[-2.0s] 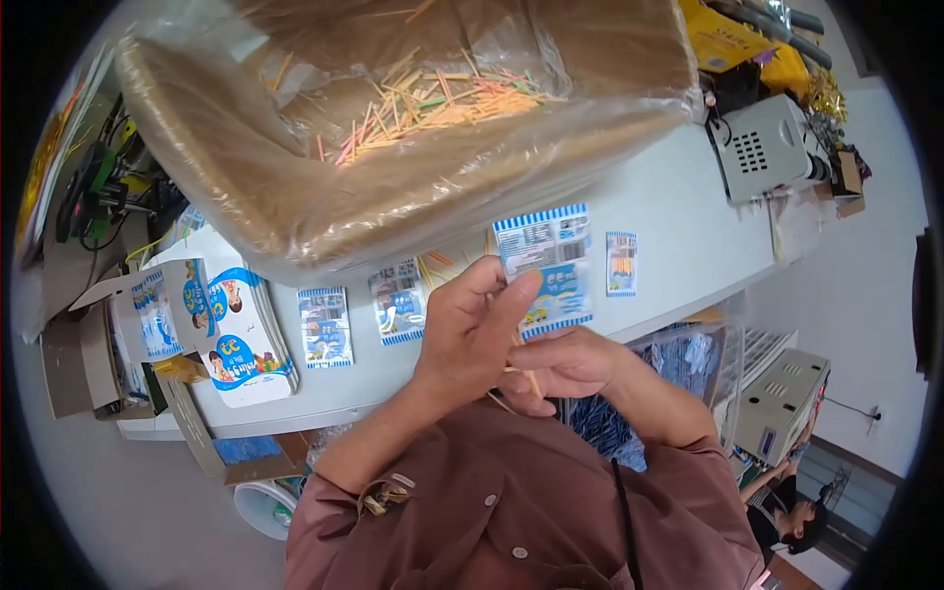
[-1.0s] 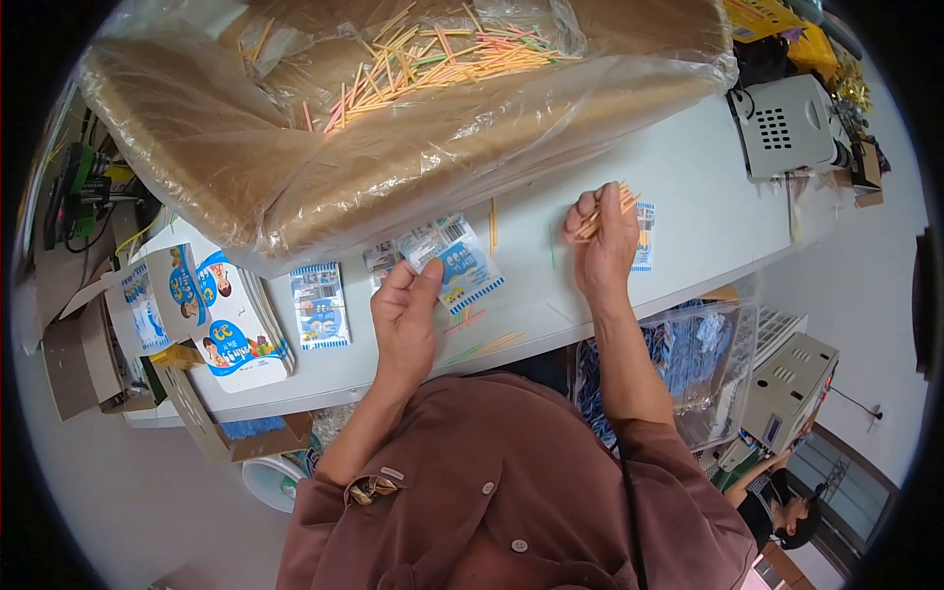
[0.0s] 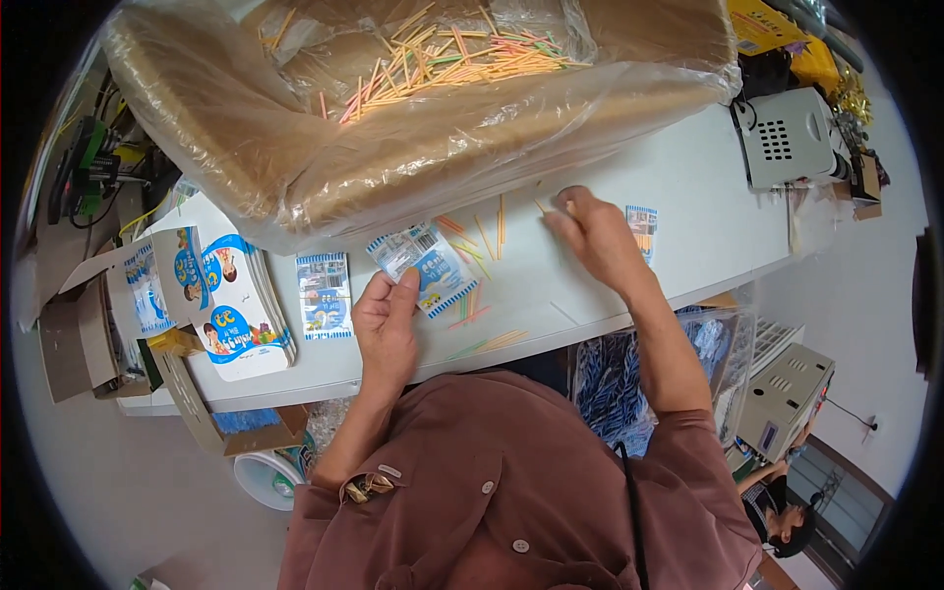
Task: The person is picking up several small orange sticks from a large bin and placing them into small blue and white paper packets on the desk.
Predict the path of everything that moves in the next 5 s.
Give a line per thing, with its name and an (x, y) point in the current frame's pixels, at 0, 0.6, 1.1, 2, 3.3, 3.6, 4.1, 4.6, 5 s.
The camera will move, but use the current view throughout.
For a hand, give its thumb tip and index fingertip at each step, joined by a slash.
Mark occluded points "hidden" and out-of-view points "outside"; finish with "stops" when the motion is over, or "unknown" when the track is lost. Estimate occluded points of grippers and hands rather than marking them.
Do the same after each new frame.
blue and white packet: (425, 270) (408, 275) (399, 279) (418, 275) (475, 310) (466, 305) (490, 313) stops
bunch of orange sticks: (558, 211) (515, 211) (527, 208) (543, 223) (531, 257) (525, 257) (524, 256) (513, 271) (514, 274)
left hand: (408, 276)/(423, 268) (392, 286)/(405, 292) (381, 291)/(396, 289) (406, 286)/(418, 284) (473, 318)/(475, 317) (457, 312)/(457, 317) (473, 321)/(477, 322) (478, 318)/(473, 332) (479, 319)/(481, 326)
right hand: (563, 205)/(568, 197) (513, 216)/(521, 217) (527, 210)/(525, 210) (529, 214)/(526, 208) (554, 217)/(541, 204) (550, 215)/(537, 201) (553, 212)/(536, 198) (530, 229)/(512, 222) (533, 238)/(516, 229)

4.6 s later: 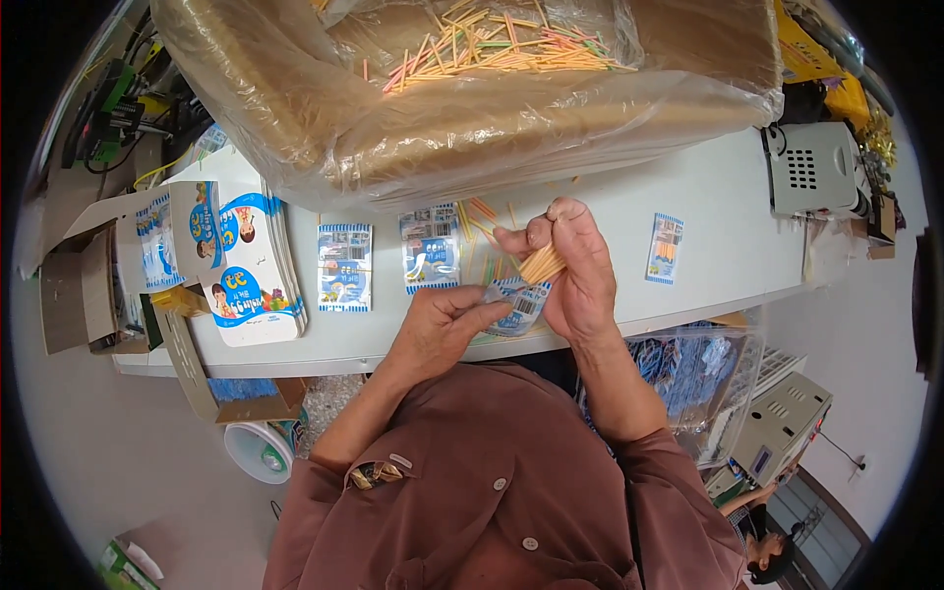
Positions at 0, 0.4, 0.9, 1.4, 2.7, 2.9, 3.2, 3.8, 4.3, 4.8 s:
blue and white packet: (518, 305) (513, 308) (513, 311) (512, 306) (608, 247) (650, 250) (659, 232) stops
blue and white packet: (431, 246) (431, 246) (431, 246) (431, 246) (431, 246) (431, 246) (441, 246) (439, 272) (451, 266) (463, 259)
bunch of orange sticks: (544, 263) (545, 265) (541, 263) (536, 270) (608, 252) (643, 254) (655, 241) stops
bunch of orange sticks: hidden hidden hidden hidden hidden hidden hidden hidden (575, 61) outside
left hand: (501, 306)/(494, 320) (503, 307)/(502, 315) (503, 309)/(503, 320) (500, 304)/(504, 313) (423, 262)/(387, 236) (414, 257)/(391, 247) (407, 251)/(399, 249) (429, 276)/(427, 266) (434, 284)/(436, 259) (443, 279)/(441, 267)
right hand: (568, 222)/(551, 213) (570, 231)/(554, 221) (566, 229)/(549, 220) (550, 241)/(531, 231) (610, 247)/(611, 229) (652, 237)/(648, 226) (663, 227)/(684, 215) (606, 38)/(595, 20) (585, 62)/(575, 46) outside/(612, 7)

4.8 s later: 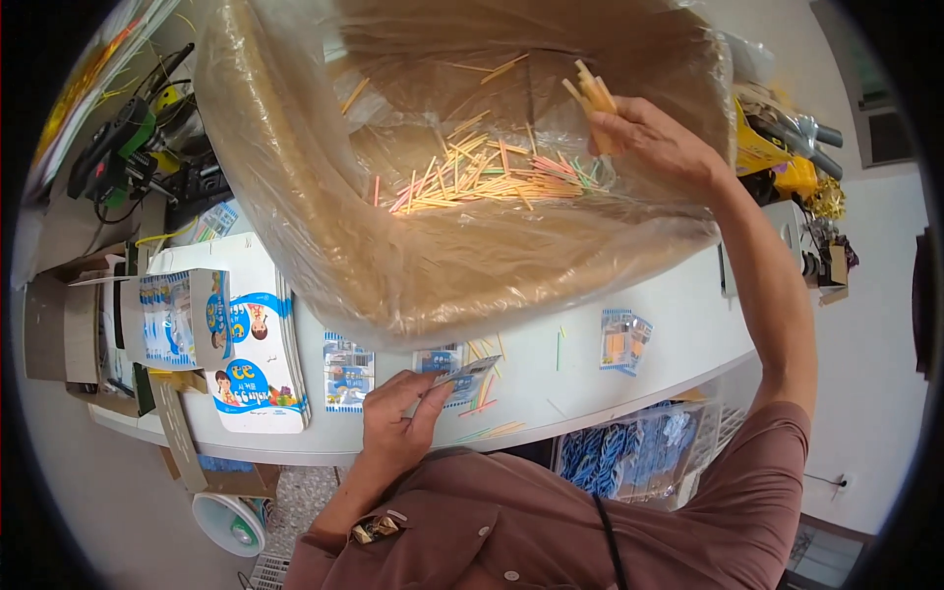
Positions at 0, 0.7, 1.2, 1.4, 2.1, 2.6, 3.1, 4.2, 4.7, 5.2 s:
blue and white packet: (463, 373) (564, 400) (481, 357) (464, 366) (466, 381) (503, 422) (505, 416) (539, 381) (612, 341) (611, 342)
bunch of orange sticks: (596, 103) (554, 449) (548, 353) (548, 350) (546, 352) (575, 374) (548, 380) (533, 387) (609, 345) (608, 346)
left hand: (445, 389)/(443, 379) (517, 400)/(525, 369) (470, 361)/(473, 350) (454, 367)/(457, 353) (457, 378)/(463, 370) (496, 409)/(496, 412) (497, 407)/(498, 411) (466, 382)/(449, 366) (428, 358)/(405, 350) (419, 386)/(414, 377)
right hand: (594, 119)/(600, 144) (543, 432)/(533, 451) (526, 362)/(513, 359) (536, 346)/(531, 334) (535, 348)/(530, 339) (597, 352)/(574, 347) (559, 363)/(542, 359) (552, 373)/(546, 356) (618, 323)/(634, 311) (609, 161)/(603, 146)

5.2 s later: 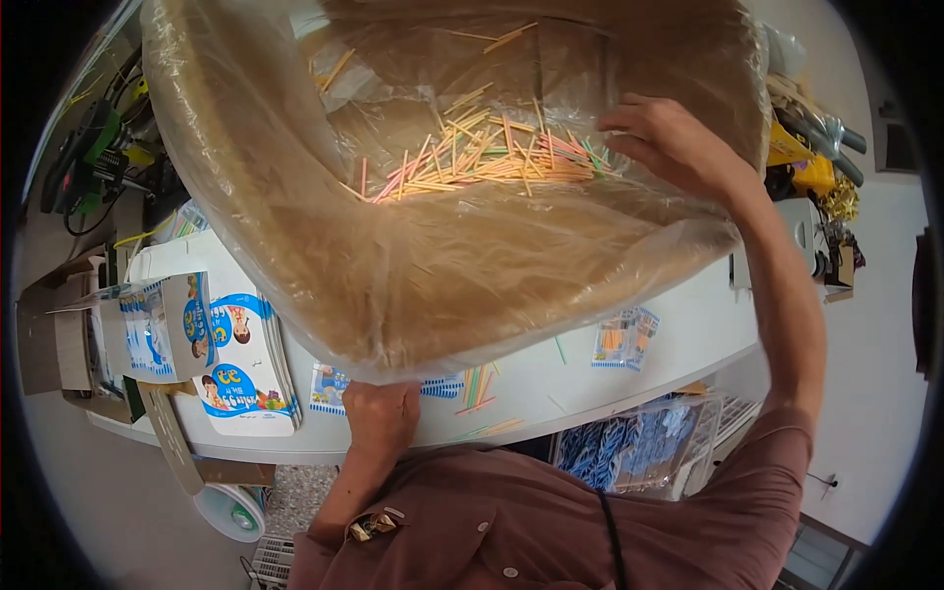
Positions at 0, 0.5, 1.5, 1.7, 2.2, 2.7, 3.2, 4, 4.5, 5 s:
blue and white packet: (437, 386) (457, 401) (526, 448) (499, 402) (496, 393) (466, 390) (532, 411) (575, 385) (502, 385) hidden
bunch of orange sticks: hidden (558, 159) (524, 452) (478, 443) (483, 443) (545, 342) stops
left hand: (414, 382)/(410, 372) (422, 392)/(414, 361) (493, 412)/(503, 379) (473, 379)/(483, 374) (469, 375)/(477, 367) (435, 370)/(442, 353) (494, 390)/(501, 370) (536, 368)/(550, 352) (467, 369)/(471, 355) (499, 376)/(504, 357)
right hand: (628, 146)/(622, 128) (566, 164)/(569, 158) (504, 428)/(496, 449) (462, 423)/(454, 438) (477, 404)/(468, 422) (532, 334)/(531, 323) (529, 338)/(525, 327) (507, 353)/(511, 332) (536, 333)/(535, 326) (524, 336)/(522, 328)

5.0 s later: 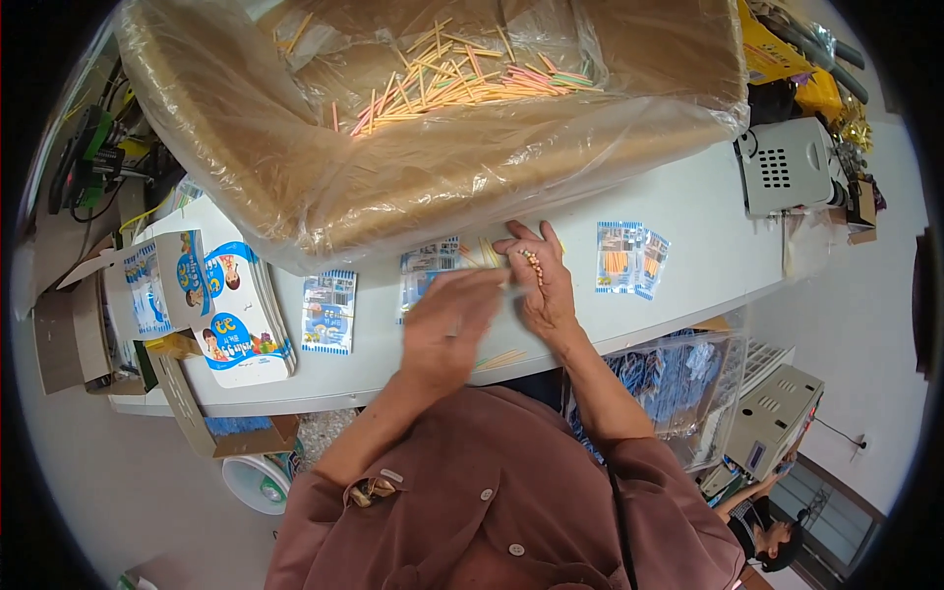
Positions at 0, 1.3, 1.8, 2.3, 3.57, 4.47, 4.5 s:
blue and white packet: hidden (490, 317) (506, 338) (503, 336) (611, 253) stops
bunch of orange sticks: (533, 265) (566, 276) (538, 294) (531, 288) (608, 260) hidden hidden
left hand: (482, 297)/(485, 277) (475, 318)/(460, 340) (496, 338)/(481, 353) (493, 333)/(481, 351) (424, 288)/(388, 274) (404, 329)/(399, 304) (403, 330)/(399, 305)
right hand: (512, 260)/(509, 251) (595, 245)/(574, 244) (557, 266)/(533, 273) (530, 269)/(518, 272) (601, 243)/(610, 236) (538, 90)/(549, 79) (537, 91)/(549, 81)

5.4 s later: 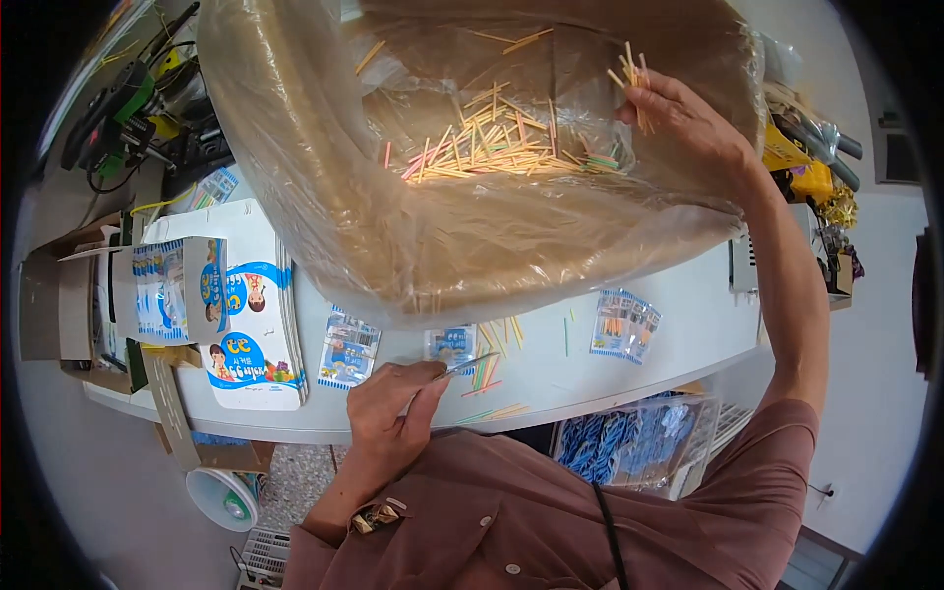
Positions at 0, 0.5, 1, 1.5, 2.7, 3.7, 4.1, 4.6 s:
blue and white packet: (463, 366) (580, 377) (482, 337) (455, 342) (513, 389) (621, 344) (620, 324) (626, 321)
bunch of orange sticks: (634, 83) (570, 449) (559, 373) (551, 328) (558, 358) (618, 349) (620, 331) (621, 325)
left hand: (439, 382)/(436, 372) (530, 385)/(536, 363) (471, 361)/(475, 362) (445, 347)/(448, 342) (499, 387)/(496, 391) (440, 341)/(405, 330) (437, 332)/(415, 334) (424, 355)/(417, 349)
right hand: (631, 100)/(629, 113) (560, 418)/(535, 435) (520, 366)/(506, 368) (532, 323)/(529, 313) (567, 342)/(547, 337) (624, 324)/(613, 319) (603, 312)/(620, 307) (750, 267)/(750, 260)

